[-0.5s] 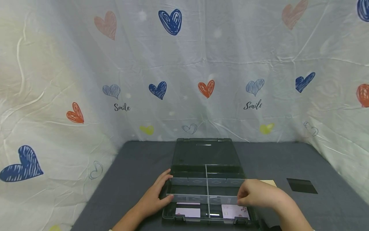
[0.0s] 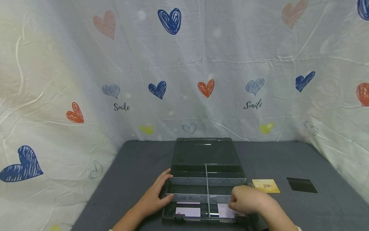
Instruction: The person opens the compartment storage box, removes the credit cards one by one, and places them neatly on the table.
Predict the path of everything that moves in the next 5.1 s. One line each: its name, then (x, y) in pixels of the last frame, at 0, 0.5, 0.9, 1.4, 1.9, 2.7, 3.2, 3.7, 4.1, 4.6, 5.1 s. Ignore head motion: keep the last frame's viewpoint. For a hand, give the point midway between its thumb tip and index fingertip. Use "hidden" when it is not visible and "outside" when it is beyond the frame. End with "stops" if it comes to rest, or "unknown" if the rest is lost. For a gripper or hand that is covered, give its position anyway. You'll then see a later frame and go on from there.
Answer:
pale pink illustrated card: (231, 210) (228, 210) (222, 211) (221, 211) (223, 210) (221, 208) (229, 197) (248, 189) (268, 191) (282, 199) (279, 207)
right hand: (233, 210) (233, 209) (229, 211) (227, 208) (230, 206) (225, 202) (238, 192) (256, 184) (276, 187) (289, 194) (286, 204)

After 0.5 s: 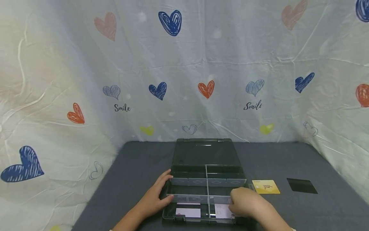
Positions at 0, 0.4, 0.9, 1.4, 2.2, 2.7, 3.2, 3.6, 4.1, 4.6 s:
pale pink illustrated card: (228, 211) (222, 211) (222, 212) (223, 211) (221, 209) (229, 198) (248, 189) (268, 191) (282, 199) (279, 208)
right hand: (234, 209) (229, 212) (227, 209) (230, 206) (226, 203) (238, 192) (256, 184) (276, 187) (290, 195) (287, 204)

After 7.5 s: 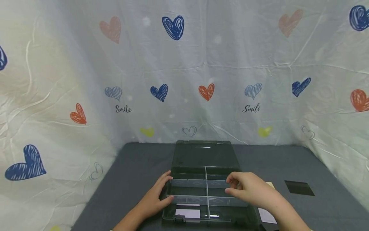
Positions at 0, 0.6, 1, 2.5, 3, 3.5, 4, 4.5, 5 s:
pale pink card with black stripe: (188, 211) (188, 211) (188, 211) (178, 210) (177, 207) (178, 206) (182, 204) (194, 198) (211, 189)
right hand: (224, 190) (199, 195) (191, 204) (184, 204) (179, 201) (178, 201) (187, 199) (201, 192) (219, 182)

